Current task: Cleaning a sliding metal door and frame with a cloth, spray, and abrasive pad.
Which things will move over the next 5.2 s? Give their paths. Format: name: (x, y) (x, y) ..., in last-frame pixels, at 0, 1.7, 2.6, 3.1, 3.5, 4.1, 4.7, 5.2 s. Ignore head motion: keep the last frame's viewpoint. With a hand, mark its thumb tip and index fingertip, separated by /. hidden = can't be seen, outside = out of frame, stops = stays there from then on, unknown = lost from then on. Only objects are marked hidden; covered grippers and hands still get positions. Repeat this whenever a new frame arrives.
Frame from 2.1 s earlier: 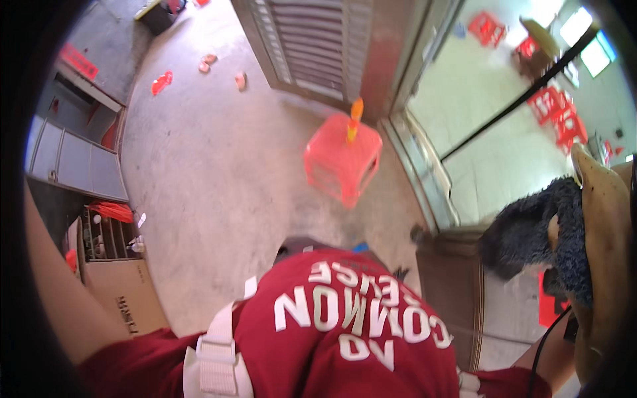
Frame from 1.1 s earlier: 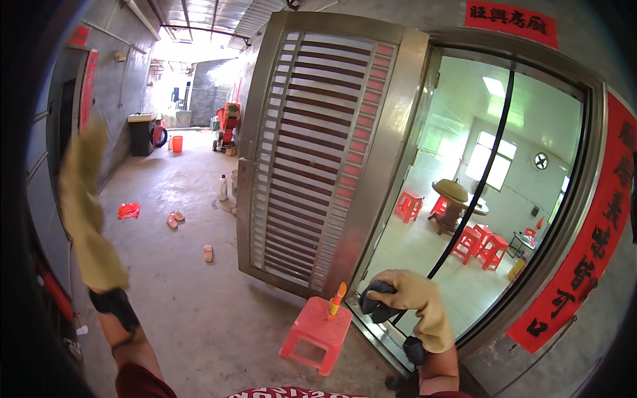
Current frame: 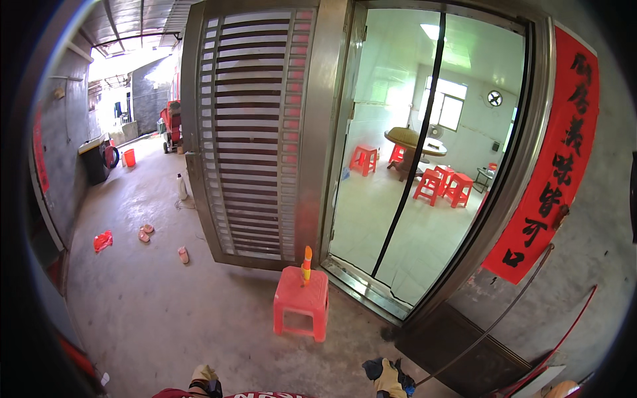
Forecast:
blue cleaning cloth: (383, 371) (369, 376) (395, 358) outside outside hidden hidden hidden
left hand: (207, 361)/(213, 364) (235, 367)/(231, 365) (241, 341)/(236, 347) (294, 326)/(285, 327) (381, 356)/(373, 358) outside unknown
right hand: (381, 355)/(374, 356) (382, 364)/(375, 361) (418, 359)/(404, 348) outside outside unknown

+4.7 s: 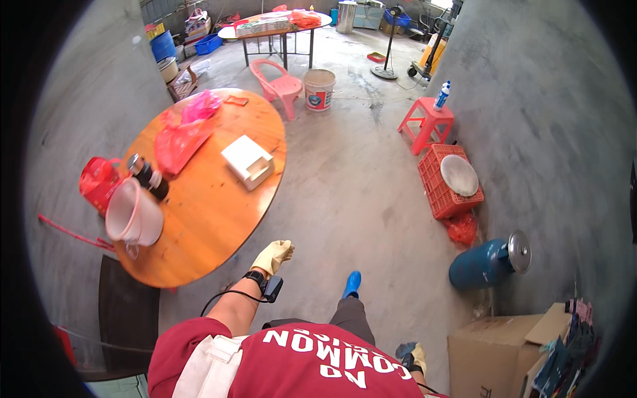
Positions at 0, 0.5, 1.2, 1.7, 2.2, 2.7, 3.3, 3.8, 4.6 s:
blue cleaning cloth: (406, 353) (432, 187) (427, 160) (394, 65) (381, 56) (350, 30) (351, 31) (324, 20) (322, 17)
left hand: (286, 241)/(289, 249) (281, 198)/(286, 207) (324, 58)/(327, 62) (337, 18)/(342, 19) (325, 15)/(328, 17) (317, 12)/(318, 14) (310, 10)/(311, 11) (303, 8)/(303, 10) (280, 1)/(281, 3)
right hand: (399, 344)/(404, 346) (441, 180)/(435, 180) (419, 156)/(424, 158) (398, 61)/(395, 64) (384, 52)/(380, 53) (350, 27)/(348, 28) (348, 30)/(349, 31) (322, 19)/(321, 20) (319, 17)/(320, 18)

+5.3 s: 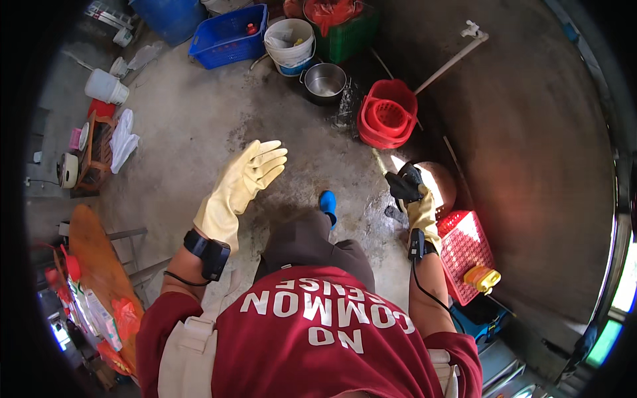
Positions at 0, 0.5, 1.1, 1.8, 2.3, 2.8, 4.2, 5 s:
blue cleaning cloth: (403, 183) (405, 116) (390, 103) (388, 76) (388, 101) (386, 76) (398, 49) (401, 34)
left hand: (254, 142)/(278, 143) (320, 46)/(331, 56) (358, 72)/(364, 78) (383, 72)/(387, 75) (380, 86)/(380, 88) (389, 74)/(390, 74) (394, 42)/(402, 50) (400, 21)/(405, 35)
right hand: (419, 190)/(415, 184) (412, 113)/(410, 107) (398, 102)/(399, 105) (388, 76)/(390, 79) (389, 108)/(390, 107) (389, 72)/(390, 73) (395, 47)/(403, 44) (410, 30)/(405, 34)

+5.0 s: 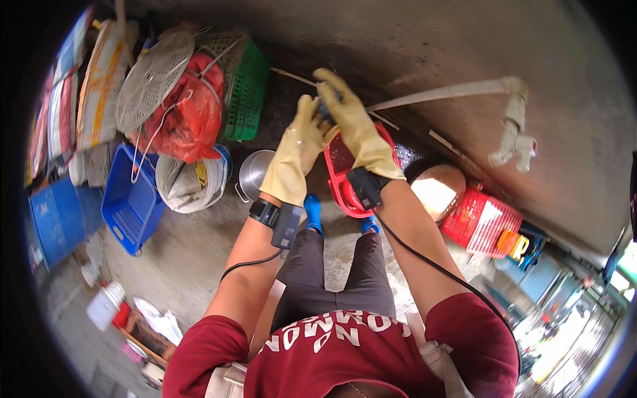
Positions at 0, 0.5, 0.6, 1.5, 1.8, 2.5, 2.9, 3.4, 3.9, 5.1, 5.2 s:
blue cleaning cloth: (324, 107) (360, 101) (364, 100) (474, 309) (464, 359) (446, 393) outside outside outside outside outside
left hand: (311, 96)/(329, 97) (342, 90)/(369, 102) (355, 89)/(378, 99) (484, 302)/(485, 299) (472, 361)/(475, 359) (449, 393)/(451, 392) outside (445, 347)/(446, 347) outside/(396, 396) outside outside
right hand: (331, 81)/(324, 84) (364, 73)/(356, 91) (378, 72)/(362, 86) (473, 315)/(479, 305) (458, 357)/(466, 355) (442, 394)/(443, 394) outside outside outside outside outside

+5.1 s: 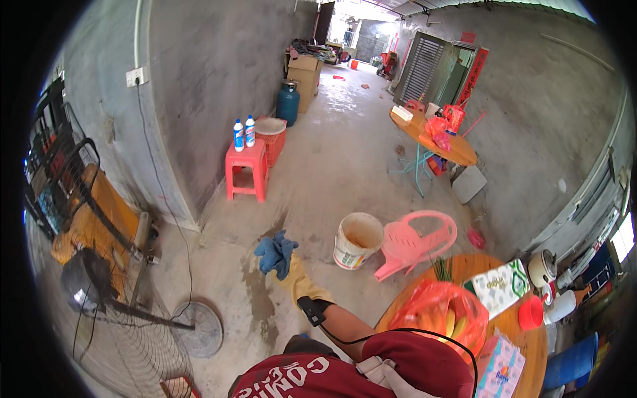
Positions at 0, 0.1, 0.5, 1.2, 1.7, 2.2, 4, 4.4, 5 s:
blue cleaning cloth: (276, 254) (278, 242) (328, 185) (399, 146) (382, 105) (393, 91) (417, 84) (426, 86) (454, 81)
left hand: (211, 375)/(207, 375) (214, 362)/(210, 363) (225, 309)/(222, 312) (302, 155)/(299, 159) (278, 169)/(274, 173) (336, 116)/(333, 119) (361, 98)/(361, 100) (401, 67)/(403, 69) (426, 82)/(427, 85)
right hand: (325, 237)/(315, 245) (332, 224)/(322, 232) (357, 175)/(348, 179) (406, 141)/(400, 143) (388, 100)/(385, 103) (399, 87)/(393, 89) (420, 83)/(420, 84) (431, 85)/(428, 85) (453, 80)/(455, 81)

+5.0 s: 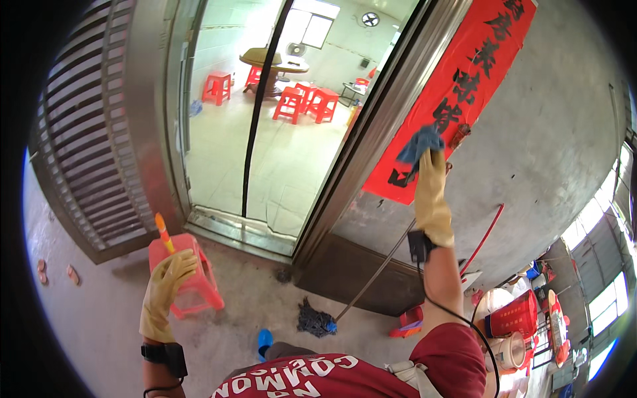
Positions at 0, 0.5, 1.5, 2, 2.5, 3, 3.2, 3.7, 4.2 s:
blue cleaning cloth: (421, 145) (405, 79) (416, 53) (361, 146) (352, 133) (335, 156) (334, 159) (338, 164) (401, 67)
orange and yellow spray bottle: (165, 236) (165, 236) (165, 236) (165, 236) (165, 236) (165, 236) (161, 241) (201, 201) (277, 151)
left hand: (176, 256)/(189, 250) (235, 171)/(244, 177) (312, 142)/(319, 151) (281, 160)/(288, 167) (233, 197)/(236, 203) (181, 249)/(158, 255) (167, 240)/(146, 241) (208, 202)/(203, 199) (287, 146)/(291, 139)
right hand: (424, 145)/(421, 139) (396, 77)/(406, 55) (404, 57)/(416, 52) (369, 144)/(371, 139) (347, 142)/(350, 139) (328, 161)/(327, 164) (329, 159)/(330, 162) (343, 163)/(346, 164) (404, 69)/(405, 68)

